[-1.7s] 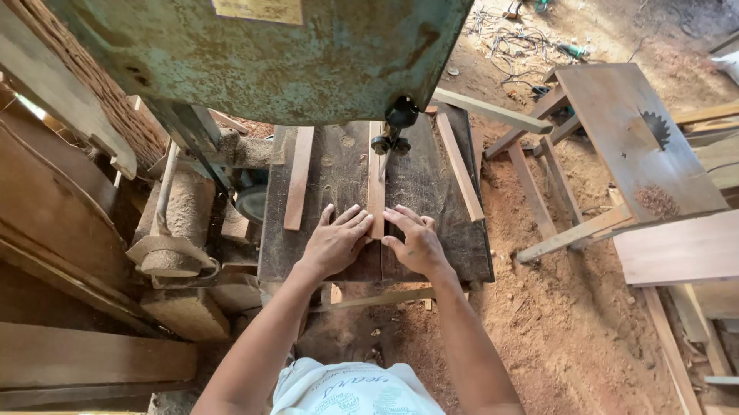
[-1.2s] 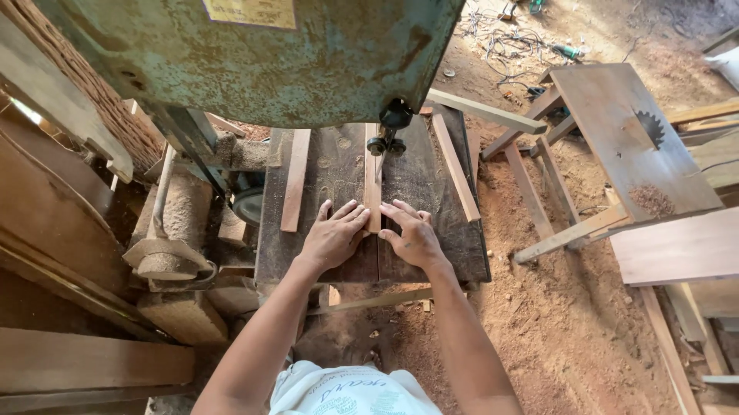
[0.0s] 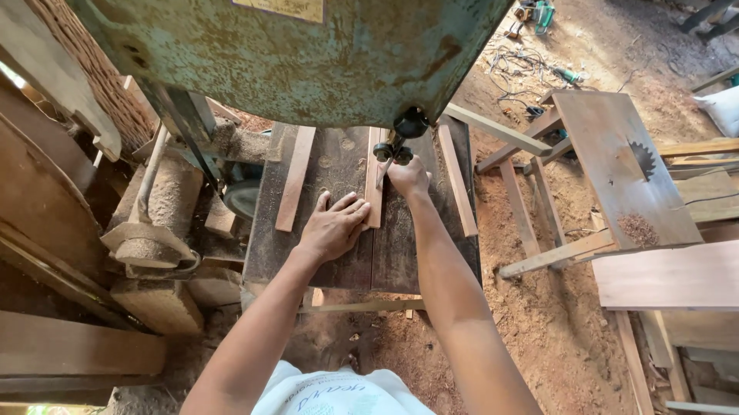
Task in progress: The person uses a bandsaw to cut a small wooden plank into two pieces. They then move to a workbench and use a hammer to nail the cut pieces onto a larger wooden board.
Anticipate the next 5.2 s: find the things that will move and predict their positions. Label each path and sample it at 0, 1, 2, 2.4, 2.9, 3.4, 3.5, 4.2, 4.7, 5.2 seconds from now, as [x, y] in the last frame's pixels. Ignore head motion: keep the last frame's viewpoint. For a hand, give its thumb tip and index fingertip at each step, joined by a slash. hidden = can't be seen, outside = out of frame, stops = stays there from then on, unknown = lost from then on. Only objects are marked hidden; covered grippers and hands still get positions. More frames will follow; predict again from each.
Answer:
small wooden plank: [375, 173] [379, 173] [379, 167] [379, 164] [379, 163] [380, 159] [377, 154] [366, 143] stops
small wooden plank: [294, 179] [294, 179] [294, 179] [294, 179] [294, 179] [294, 179] [294, 179] [299, 173] [282, 202] [410, 280]
thin wooden offcut: hidden hidden hidden hidden hidden hidden [383, 179] [415, 182] [498, 322] hidden
left hand: [362, 224]/[367, 204] [360, 216]/[360, 197] [363, 206]/[362, 188] [364, 202]/[364, 183] [367, 199]/[366, 181] [368, 195]/[368, 176] [365, 186]/[363, 170] [320, 180]/[324, 165] [274, 248]/[256, 222] [375, 326]/[373, 292]
right hand: [380, 163]/[396, 165] [382, 157]/[387, 159] [385, 149]/[392, 145] [386, 146]/[397, 141] [393, 141]/[399, 137] [398, 144]/[395, 149] [398, 141]/[393, 146] [414, 173]/[416, 173] [485, 366]/[492, 359] [429, 297]/[428, 280]

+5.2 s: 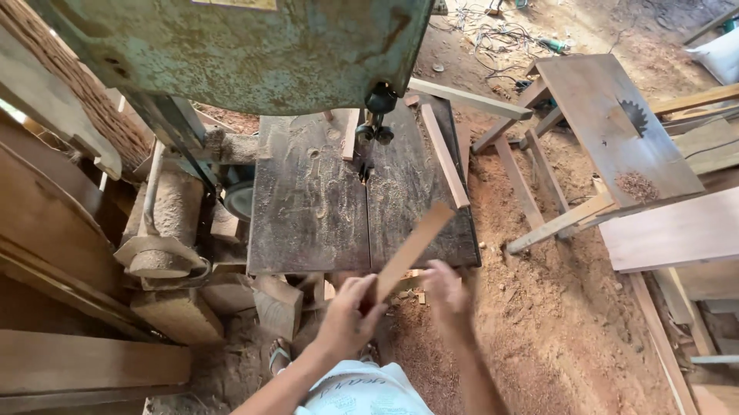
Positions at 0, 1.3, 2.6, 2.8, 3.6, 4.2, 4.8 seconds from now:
small wooden plank: [351, 131] [398, 256] [428, 171] stops
small wooden plank: [406, 256] [519, 354] [389, 273] [391, 261] [384, 261] [379, 249] [376, 246]
left hand: [382, 308]/[376, 276] [359, 316]/[357, 309] [357, 263]/[363, 253] [378, 272]/[382, 249] [379, 260]/[376, 227] [380, 256]/[371, 216] [378, 251]/[368, 213]
right hand: [433, 276]/[431, 262] [501, 353]/[494, 345] [380, 314]/[403, 290] [385, 308]/[406, 284] [386, 339]/[396, 300] [386, 325]/[387, 261] [382, 319]/[386, 256]

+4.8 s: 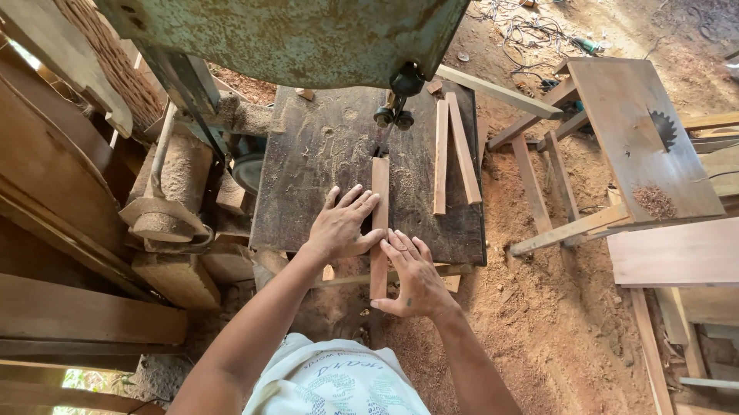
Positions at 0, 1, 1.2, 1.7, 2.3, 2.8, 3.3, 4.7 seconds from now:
small wooden plank: [379, 228] [377, 224] [377, 223] [377, 221] [378, 216] [377, 211] [379, 203] [380, 188]
left hand: [380, 234]/[373, 193] [377, 229]/[372, 191] [377, 228]/[371, 189] [378, 224]/[372, 187] [363, 304]/[371, 228] [360, 284]/[369, 224] [361, 276]/[370, 216] [361, 260]/[374, 209]
right hand: [377, 301]/[387, 240] [369, 300]/[383, 237] [368, 298]/[383, 235] [372, 294]/[384, 230] [372, 289]/[384, 226] [369, 287]/[383, 222] [370, 277]/[385, 214] [369, 263]/[387, 197]

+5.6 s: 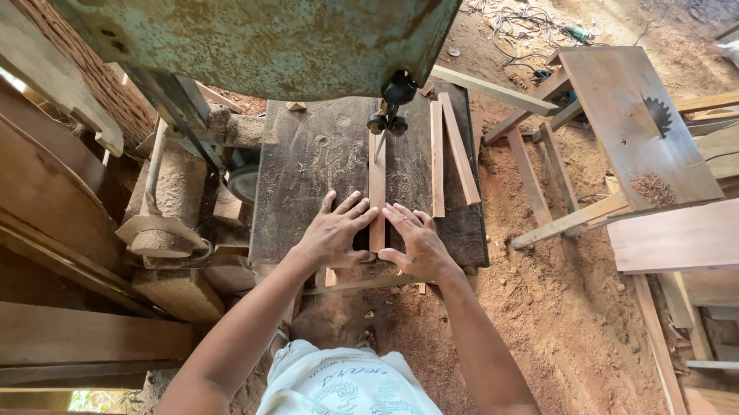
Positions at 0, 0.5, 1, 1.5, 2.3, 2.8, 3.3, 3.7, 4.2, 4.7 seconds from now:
small wooden plank: [378, 188] [378, 181] [377, 176] [378, 170] [377, 161] [378, 156] [379, 152] stops
left hand: [367, 260]/[373, 207] [367, 250]/[372, 199] [363, 244]/[370, 209] [364, 237]/[370, 204] [367, 223]/[367, 194] [368, 216]/[368, 189] [368, 209]/[367, 183] [369, 203]/[367, 179] [355, 146]/[355, 133] [370, 134]/[368, 110]
right hand: [378, 255]/[387, 208] [379, 248]/[386, 204] [380, 242]/[386, 200] [379, 235]/[386, 191] [380, 221]/[387, 183] [380, 215]/[386, 180] [380, 207]/[386, 176] [380, 204]/[386, 171] [380, 196]/[387, 168] [381, 192]/[387, 165]

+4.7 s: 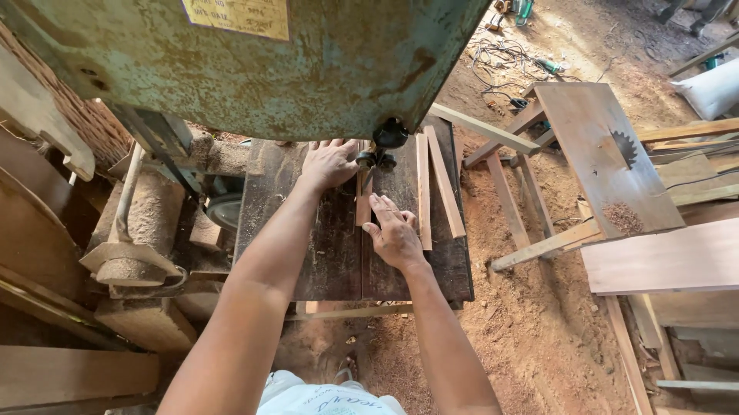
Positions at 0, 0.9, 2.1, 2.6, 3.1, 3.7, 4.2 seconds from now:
small wooden plank: [424, 191] [424, 191] [380, 270] [378, 265] [377, 260] [378, 256] [432, 226]
small wooden plank: [365, 181] [364, 180] [360, 184] [358, 186] [358, 187] [358, 182] [337, 175]
left hand: [355, 164]/[354, 140] [362, 160]/[358, 153] [358, 158]/[355, 152] [356, 159]/[348, 157] [353, 162]/[348, 156] [356, 155]/[357, 146] [346, 141]/[341, 136]
right hand: [365, 224]/[372, 196] [366, 219]/[371, 194] [386, 330]/[395, 305] [375, 333]/[389, 302] [372, 328]/[389, 299] [368, 315]/[385, 289] [429, 270]/[443, 255]

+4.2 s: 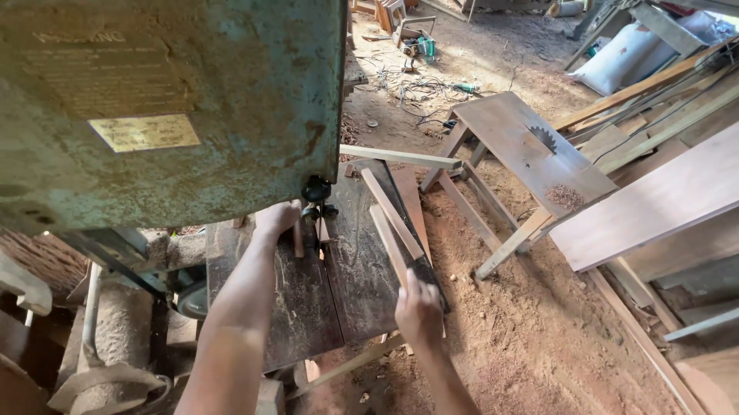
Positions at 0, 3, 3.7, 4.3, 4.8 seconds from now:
small wooden plank: [390, 248] [415, 332] outside outside outside
small wooden plank: [298, 231] hidden outside outside outside
narrow wooden strip: [391, 213] [421, 361] outside outside outside
right hand: [403, 289]/[411, 271] [415, 368]/[423, 348] outside outside outside

